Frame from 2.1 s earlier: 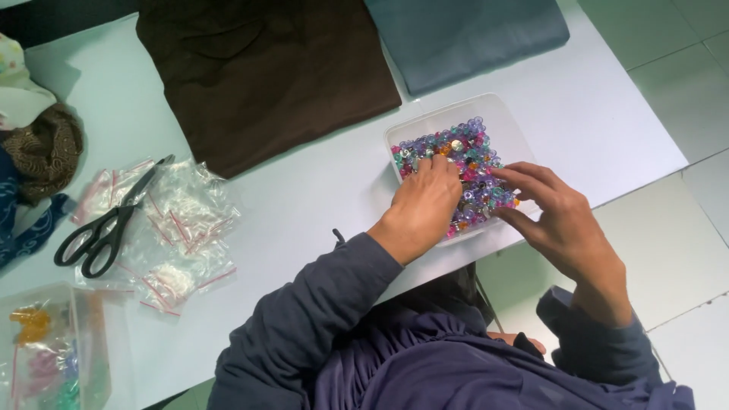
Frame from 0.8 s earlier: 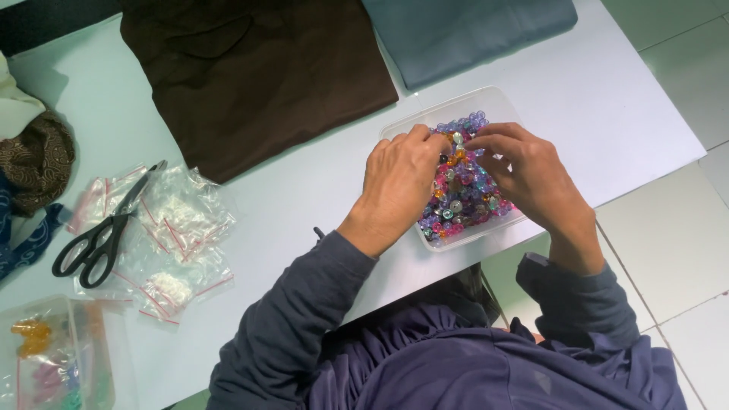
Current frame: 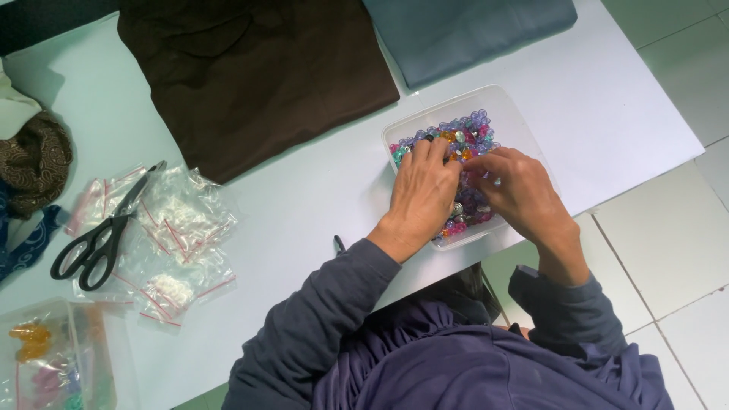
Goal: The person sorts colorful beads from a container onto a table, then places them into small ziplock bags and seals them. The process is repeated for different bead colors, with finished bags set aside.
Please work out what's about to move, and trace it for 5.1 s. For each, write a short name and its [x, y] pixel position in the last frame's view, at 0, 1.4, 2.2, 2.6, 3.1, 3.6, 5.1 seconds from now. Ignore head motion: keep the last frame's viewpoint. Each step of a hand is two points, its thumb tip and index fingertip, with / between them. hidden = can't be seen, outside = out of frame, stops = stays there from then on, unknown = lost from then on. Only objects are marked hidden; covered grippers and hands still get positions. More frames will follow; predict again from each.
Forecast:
pink translucent bead: hidden [443, 170] [400, 178] [332, 211] [326, 210] [320, 209] [320, 209]
left hand: [445, 178]/[450, 177] [428, 183]/[429, 179] [369, 192]/[386, 183] [307, 226]/[321, 220] [384, 202]/[385, 194] [432, 196]/[433, 194] [432, 211]/[426, 208]
right hand: [473, 181]/[466, 170] [448, 174]/[451, 166] [404, 180]/[402, 175] [340, 213]/[332, 211] [413, 200]/[406, 193] [452, 196]/[449, 187] [442, 213]/[441, 198]

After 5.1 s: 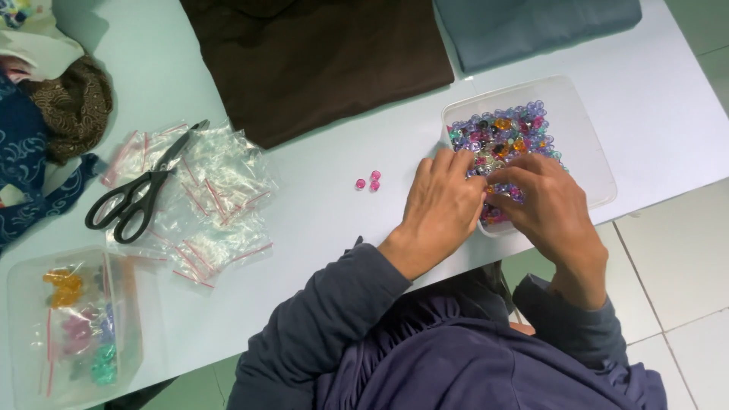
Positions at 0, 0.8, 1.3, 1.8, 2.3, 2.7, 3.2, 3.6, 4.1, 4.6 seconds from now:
pink translucent bead: hidden [416, 178] [380, 195] stops
pink translucent bead: hidden hidden hidden hidden hidden [478, 159] [376, 185] [370, 186] [359, 198] [359, 198]
left hand: [483, 194]/[476, 190] [383, 187]/[407, 178] [351, 192]/[369, 183] [473, 170]/[476, 168] [468, 173]/[466, 171] [467, 167]/[468, 164] [362, 194]/[373, 188] [358, 198]/[363, 190] [479, 194]/[475, 189] [480, 191]/[459, 197]
right hand: [490, 197]/[491, 182] [415, 185]/[416, 171] [387, 195]/[383, 181] [494, 159]/[494, 151] [487, 167]/[485, 160] [482, 157]/[483, 154] [388, 186]/[384, 178] [383, 188]/[378, 180] [482, 200]/[483, 187] [478, 207]/[486, 205]

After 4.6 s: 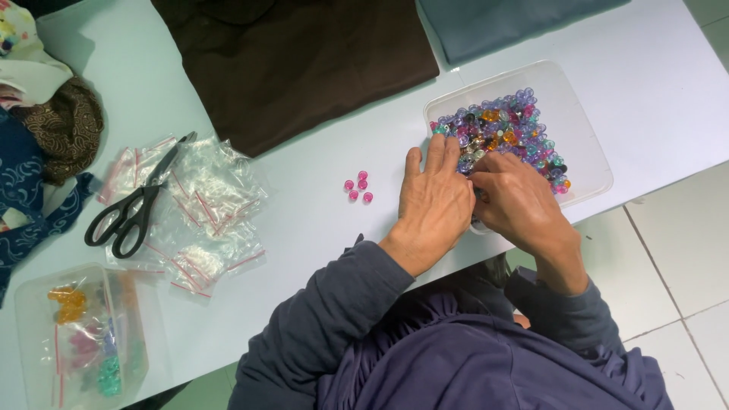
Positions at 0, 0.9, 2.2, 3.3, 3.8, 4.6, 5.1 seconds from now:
pink translucent bead: hidden hidden [462, 134] hidden [358, 180] stops
pink translucent bead: hidden hidden hidden hidden hidden [435, 170] [363, 188]
left hand: [469, 187]/[449, 194] [359, 197]/[360, 194] [444, 136]/[450, 138] [404, 192]/[423, 184] [491, 155]/[496, 150] [403, 181]/[420, 173] [341, 203]/[350, 193]
right hand: [472, 202]/[480, 199] [374, 198]/[369, 187] [471, 135]/[470, 129] [470, 163]/[464, 156] [519, 146]/[516, 137] [436, 175]/[434, 158] [372, 195]/[364, 187]

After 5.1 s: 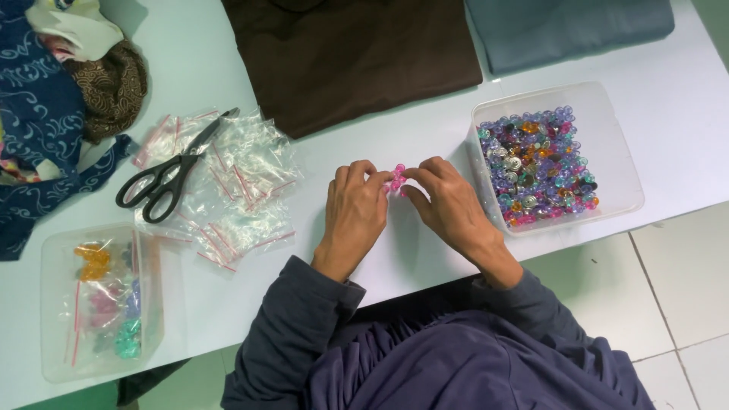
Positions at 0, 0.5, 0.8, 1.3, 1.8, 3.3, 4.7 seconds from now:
left hand: [380, 190]/[389, 181] [500, 189]/[500, 188] [499, 157]/[508, 161] [513, 143]/[518, 148] [511, 148]/[528, 151] [393, 197]/[396, 185] [509, 150]/[507, 152]
right hand: [410, 185]/[404, 177] [523, 190]/[520, 202] [564, 146]/[545, 141] [583, 174]/[542, 150] [577, 148]/[562, 142] [422, 186]/[414, 167] [530, 158]/[523, 152]

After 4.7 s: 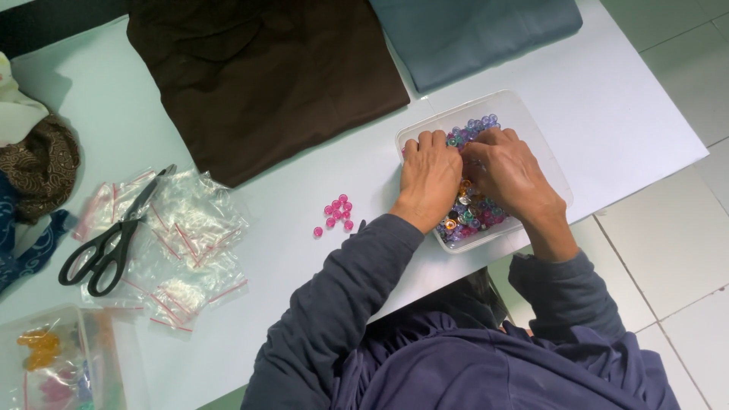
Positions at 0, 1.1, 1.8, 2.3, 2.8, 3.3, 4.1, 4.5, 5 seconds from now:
left hand: [446, 166]/[444, 168] [330, 255]/[317, 214] [337, 244]/[325, 217] [335, 246]/[327, 227] [336, 245]/[328, 226] [339, 245]/[332, 226] [338, 242]/[328, 225] [339, 247]/[328, 226] [279, 275]/[265, 257]
right hand: [469, 169]/[462, 164] [355, 239]/[346, 225] [345, 233]/[337, 207] [343, 240]/[339, 214] [345, 242]/[341, 219] [359, 240]/[351, 211] [349, 235]/[339, 215] [346, 241]/[341, 219] [295, 265]/[280, 250]

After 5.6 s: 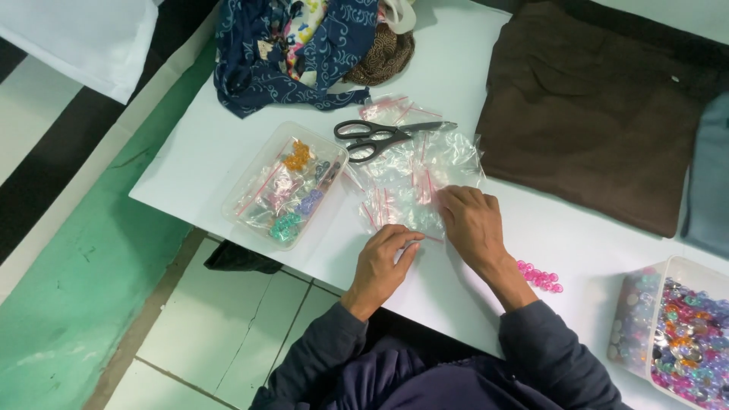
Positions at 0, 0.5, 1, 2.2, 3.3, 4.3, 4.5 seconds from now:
small clear ziplock bag with red seal: [426, 222] [446, 211] [497, 245] [534, 296] [506, 278] [510, 276] [508, 271]
left hand: [417, 244]/[422, 235] [436, 230]/[428, 210] [492, 251]/[486, 248] [543, 313]/[551, 276] [521, 302]/[515, 259] [524, 297]/[514, 255] [523, 293]/[514, 250]
right hand: [445, 210]/[440, 201] [474, 221]/[470, 217] [523, 251]/[520, 240] [532, 302]/[539, 304] [534, 273]/[545, 270] [535, 272]/[537, 265] [552, 263]/[554, 259]

